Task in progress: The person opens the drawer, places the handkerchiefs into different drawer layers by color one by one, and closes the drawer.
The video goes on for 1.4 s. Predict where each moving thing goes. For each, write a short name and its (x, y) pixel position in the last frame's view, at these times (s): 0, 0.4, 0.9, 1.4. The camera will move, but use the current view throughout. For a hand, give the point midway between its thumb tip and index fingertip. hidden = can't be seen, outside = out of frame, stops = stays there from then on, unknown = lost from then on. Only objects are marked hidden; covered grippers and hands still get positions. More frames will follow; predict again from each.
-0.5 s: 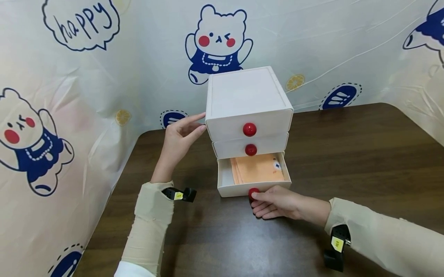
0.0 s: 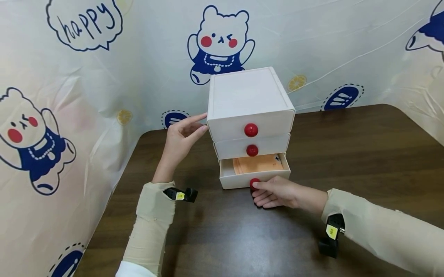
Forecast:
white drawer with red knob: (254, 178) (253, 172) (252, 166) (252, 164)
right hand: (248, 192) (247, 186) (245, 179) (245, 176)

